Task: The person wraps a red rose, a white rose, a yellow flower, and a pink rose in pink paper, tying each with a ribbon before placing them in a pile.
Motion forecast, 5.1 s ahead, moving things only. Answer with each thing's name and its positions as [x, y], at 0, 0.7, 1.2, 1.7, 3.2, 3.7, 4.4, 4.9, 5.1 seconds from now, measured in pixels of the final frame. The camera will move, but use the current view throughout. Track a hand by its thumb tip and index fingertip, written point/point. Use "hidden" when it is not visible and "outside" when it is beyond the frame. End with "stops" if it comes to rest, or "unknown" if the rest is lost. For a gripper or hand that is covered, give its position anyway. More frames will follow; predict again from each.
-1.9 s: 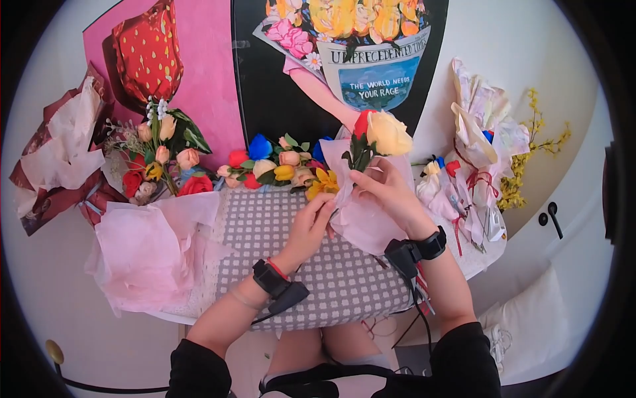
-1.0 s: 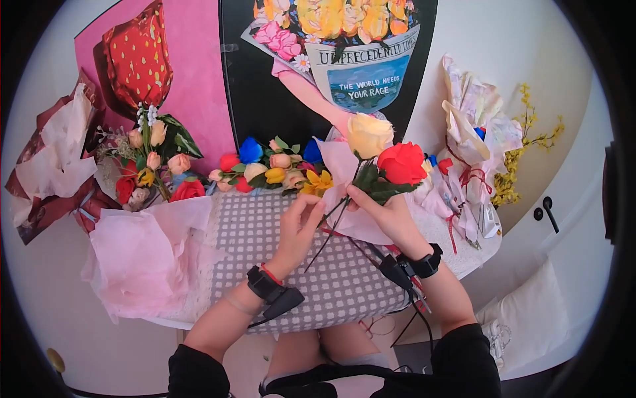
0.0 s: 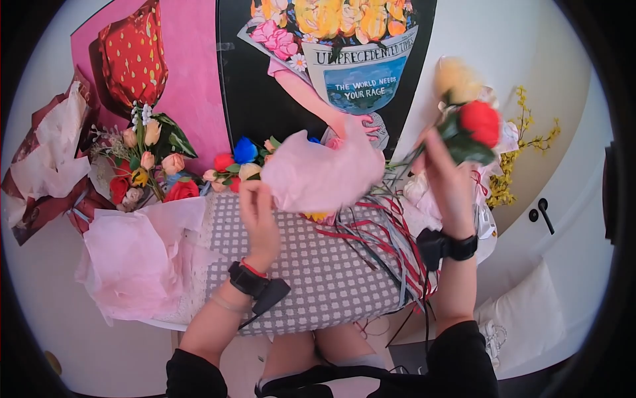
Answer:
cream and red rose bunch: [465, 119] [345, 138] [342, 145] stops
pink wrapping paper sheet: [320, 174] [304, 172] [335, 183] [359, 245] [130, 250] [135, 245] stops
left hand: [267, 188]/[271, 191] [249, 193]/[254, 191] [274, 198]/[278, 193] [339, 293]/[288, 179] [118, 261]/[92, 243] [165, 273]/[148, 244] [313, 196]/[334, 232] [315, 206]/[325, 218] [322, 218]/[328, 218]
right hand: [427, 137]/[415, 145] [364, 158]/[357, 138] [390, 204]/[395, 154] [408, 240]/[399, 220] [386, 246]/[376, 247] [372, 261]/[363, 262] [336, 284]/[327, 285] [456, 210]/[453, 207] [458, 203]/[459, 198]

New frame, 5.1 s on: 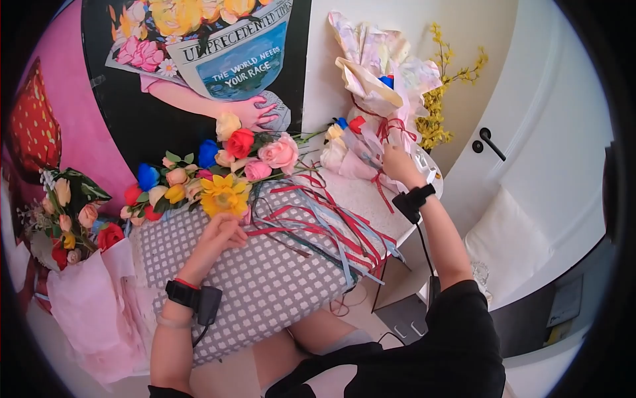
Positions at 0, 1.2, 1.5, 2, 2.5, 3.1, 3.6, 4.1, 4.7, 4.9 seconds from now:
single red rose: [357, 124] [203, 136] [219, 156] [218, 149] [225, 151] [227, 148] [229, 155] [226, 158] stops
pink wrapping paper sheet: [374, 144] [214, 203] [222, 214] [220, 212] [223, 216] [223, 217] [221, 224] [235, 217] [232, 220] [231, 221]
brown ribbon: hidden [216, 232] [222, 228] [216, 215] [216, 222] [215, 223] [213, 233] stops
left hand: [231, 222]/[239, 220] [201, 211]/[231, 211] [188, 203]/[204, 209] [207, 208]/[208, 213] [207, 210]/[210, 218] [191, 208]/[222, 223] [189, 210]/[218, 222] [183, 210]/[212, 232] stops
right hand: [385, 157]/[385, 151] [205, 222]/[204, 235] [217, 215]/[208, 230] [222, 208]/[213, 211] [219, 216]/[208, 206] [220, 217]/[210, 214] [218, 230]/[204, 227] [226, 203]/[217, 224] [219, 210]/[217, 230] [219, 211]/[216, 233]

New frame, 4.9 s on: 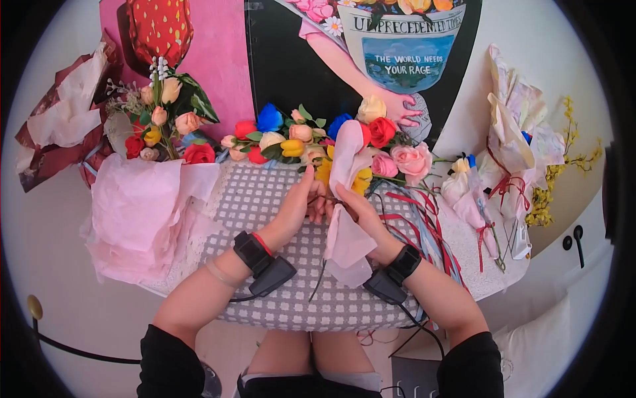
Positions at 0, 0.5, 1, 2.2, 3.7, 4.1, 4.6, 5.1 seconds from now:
single red rose: [363, 135] [361, 135] [360, 135] [406, 147] [380, 133] [337, 130] [343, 116] [349, 117]
pink wrapping paper sheet: [345, 200] [342, 201] [342, 201] [348, 195] [339, 199] [317, 194] [316, 185] [319, 189]
brown ribbon: [325, 199] [324, 199] [324, 201] [322, 184] [329, 200] [327, 195] [326, 188] [388, 195]
left hand: [307, 165]/[319, 204] [307, 166]/[317, 206] [310, 169]/[318, 205] [272, 150]/[278, 160] [326, 192]/[330, 196] [320, 177]/[332, 183] [318, 169]/[332, 183] [323, 173]/[333, 187]
right hand: [341, 183]/[325, 204] [339, 185]/[323, 202] [336, 186]/[320, 201] [353, 177]/[339, 182] [337, 191]/[329, 206] [312, 192]/[316, 196] [337, 180]/[342, 176] [440, 215]/[434, 226]

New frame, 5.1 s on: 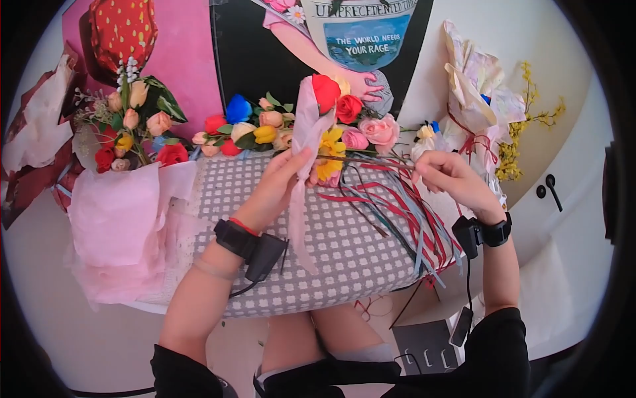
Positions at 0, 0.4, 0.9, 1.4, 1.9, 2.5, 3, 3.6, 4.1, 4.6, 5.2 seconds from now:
single red rose: [324, 94] [329, 96] [316, 102] [331, 103] [316, 92] [355, 86] [346, 81] [331, 80] [327, 80] [306, 76] [273, 81]
pink wrapping paper sheet: [304, 164] [305, 166] [298, 165] [307, 168] [305, 160] [324, 159] [323, 159] [332, 157] [331, 156] [329, 153] [323, 119]
brown ribbon: [368, 161] [434, 158] [473, 152] [405, 154] [403, 161] stops
left hand: [306, 147]/[316, 160] [309, 145]/[321, 158] [299, 146]/[309, 154] [308, 150]/[317, 161] [306, 148]/[308, 144] [312, 163]/[310, 151] [311, 164]/[308, 147] [314, 160]/[317, 157] [300, 152]/[300, 147] [288, 146]/[289, 143] [268, 144]/[273, 142]
right hand: [420, 170]/[416, 181] [499, 150]/[493, 158] [511, 134]/[508, 152] [404, 135]/[412, 133] [311, 186]/[312, 196] [327, 172]/[320, 176] [326, 174]/[320, 180] [337, 161]/[324, 164] [336, 164]/[327, 172] [339, 162]/[327, 164] [326, 136]/[335, 135]

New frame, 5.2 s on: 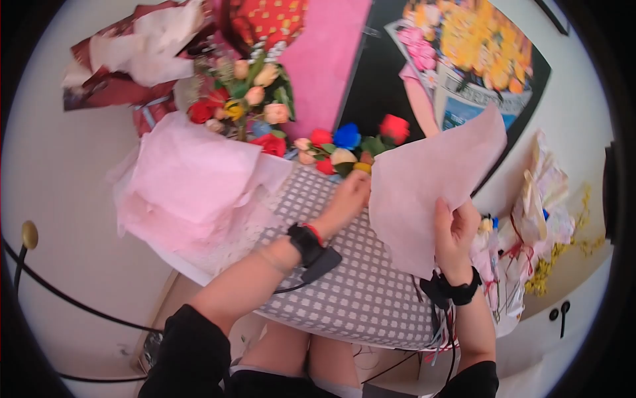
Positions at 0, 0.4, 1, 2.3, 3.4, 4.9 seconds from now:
single red rose: [394, 130] [404, 149] [408, 155] [535, 131] [454, 177] [454, 177]
pink wrapping paper sheet: [429, 189] [198, 139] [187, 167] [186, 172] stops
wrapped blue rose bouquet with red ribbon: [514, 261] [514, 261] [514, 261] [514, 261] [520, 255] [383, 180]
left hand: [368, 182]/[371, 182] [380, 196]/[376, 200] [382, 200]/[380, 206] [382, 199]/[387, 205] [384, 216]/[386, 214] [379, 188]/[390, 203]
right hand: [430, 206]/[436, 207] [196, 174]/[206, 165] [175, 185]/[188, 170] [508, 158]/[509, 156] [511, 268]/[509, 269] [384, 236]/[377, 242]

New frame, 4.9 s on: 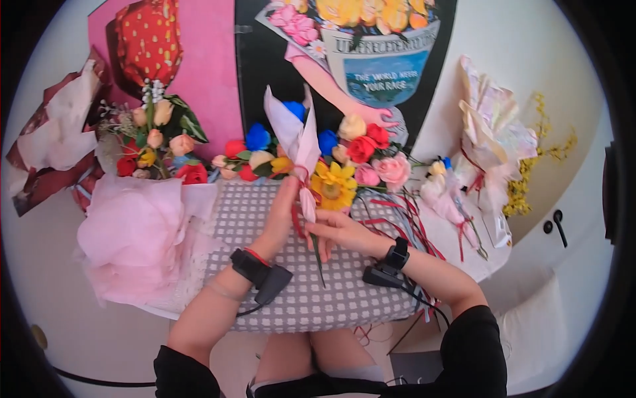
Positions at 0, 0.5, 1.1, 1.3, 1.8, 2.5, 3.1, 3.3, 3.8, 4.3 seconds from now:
pink wrapping paper sheet: [129, 224] [129, 224] [129, 224] [131, 227] [120, 228] [123, 208] [139, 226] [137, 232] stops
left hand: [290, 180]/[311, 189] [269, 166]/[261, 160] [105, 250]/[74, 235] [101, 251]/[77, 241] [76, 211]/[70, 193] [81, 184]/[85, 173] [148, 224]/[145, 197] [159, 233]/[143, 209] [171, 237]/[159, 215] [195, 171]/[209, 177]

